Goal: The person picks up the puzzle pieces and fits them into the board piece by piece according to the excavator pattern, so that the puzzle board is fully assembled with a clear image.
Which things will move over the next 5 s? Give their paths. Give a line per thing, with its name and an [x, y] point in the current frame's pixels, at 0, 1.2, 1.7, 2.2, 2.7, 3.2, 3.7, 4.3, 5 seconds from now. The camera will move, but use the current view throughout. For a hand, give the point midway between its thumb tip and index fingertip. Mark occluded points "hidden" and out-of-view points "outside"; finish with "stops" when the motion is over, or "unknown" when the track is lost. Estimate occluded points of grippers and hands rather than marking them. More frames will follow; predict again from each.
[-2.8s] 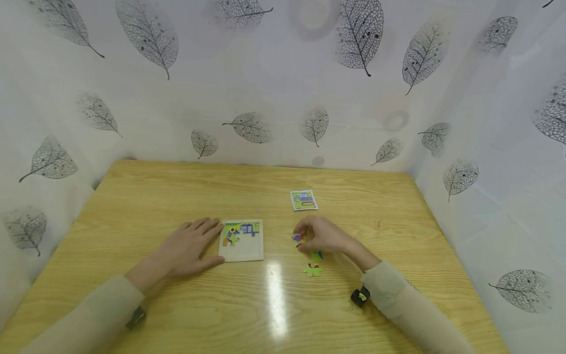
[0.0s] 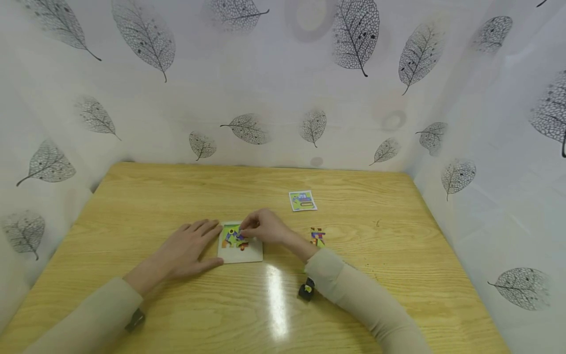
right hand: [240, 233] [237, 242] [237, 244] [238, 245] [252, 239] [288, 228] [317, 222] [319, 229] [315, 229]

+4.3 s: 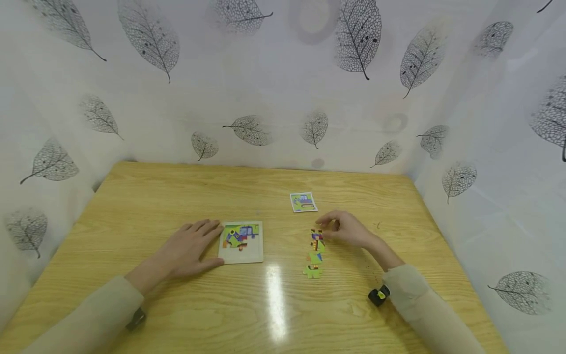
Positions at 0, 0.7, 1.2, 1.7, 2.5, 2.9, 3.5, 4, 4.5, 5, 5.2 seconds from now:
purple and red striped puzzle piece: [317, 234] [316, 229] [316, 230] [317, 228] [318, 228] [319, 228] [313, 227] [295, 228] [272, 231] [255, 235] [254, 237]
right hand: [320, 230] [316, 230] [316, 229] [315, 227] [320, 230] [322, 231] [318, 226] [300, 227] [276, 230] [260, 235] [258, 237]

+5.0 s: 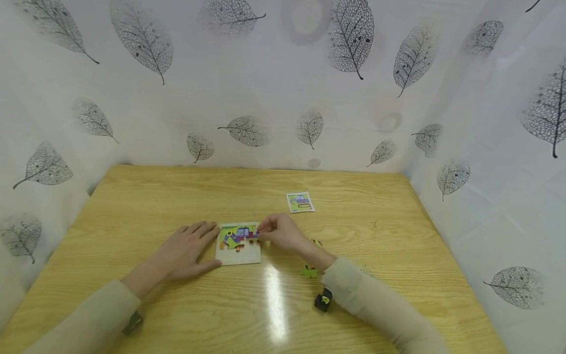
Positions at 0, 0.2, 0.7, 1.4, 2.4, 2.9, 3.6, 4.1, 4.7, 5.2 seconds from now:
green puzzle piece with blue patch: [313, 258] [313, 258] [313, 258] [313, 258] [313, 258] [313, 258] [313, 258] [310, 257] [293, 254] [287, 251]
right hand: [257, 236] [255, 237] [252, 239] [250, 242] [258, 239] [291, 239] [315, 253] [311, 258] [292, 254] [286, 251]

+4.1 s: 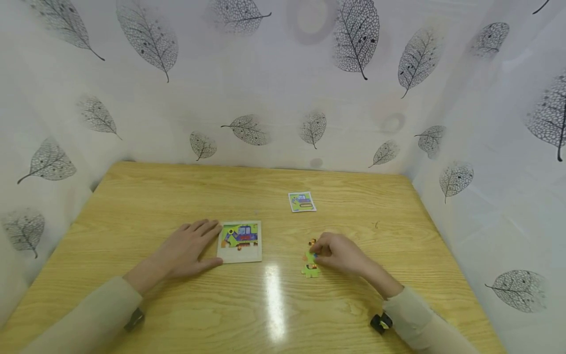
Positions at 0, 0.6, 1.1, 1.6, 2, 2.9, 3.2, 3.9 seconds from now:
green puzzle piece with blue patch: [311, 257] [294, 254] [289, 250] [286, 251] [285, 251] [286, 251] [286, 252] [279, 250]
right hand: [312, 258] [294, 253] [288, 250] [286, 252] [285, 252] [285, 252] [285, 253] [281, 246]

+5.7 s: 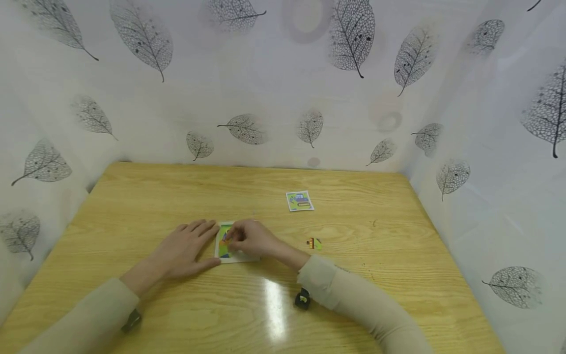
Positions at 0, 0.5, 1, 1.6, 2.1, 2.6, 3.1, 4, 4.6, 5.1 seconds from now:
right hand: [226, 245] [226, 247] [225, 248] [225, 248] [226, 252] [226, 252] [247, 243] [298, 253] [311, 269] [312, 272]

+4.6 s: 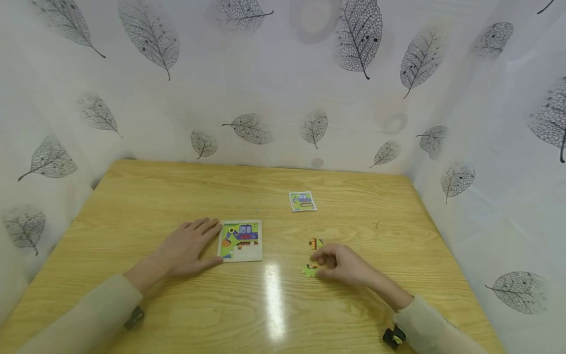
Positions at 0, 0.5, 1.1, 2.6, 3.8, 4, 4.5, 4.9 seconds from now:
green puzzle piece with dark red tip: [310, 270] [312, 271] [303, 270] [241, 251] stops
right hand: [314, 269] [315, 273] [308, 270] [245, 250] [239, 254] [238, 255] [243, 254] [281, 249]

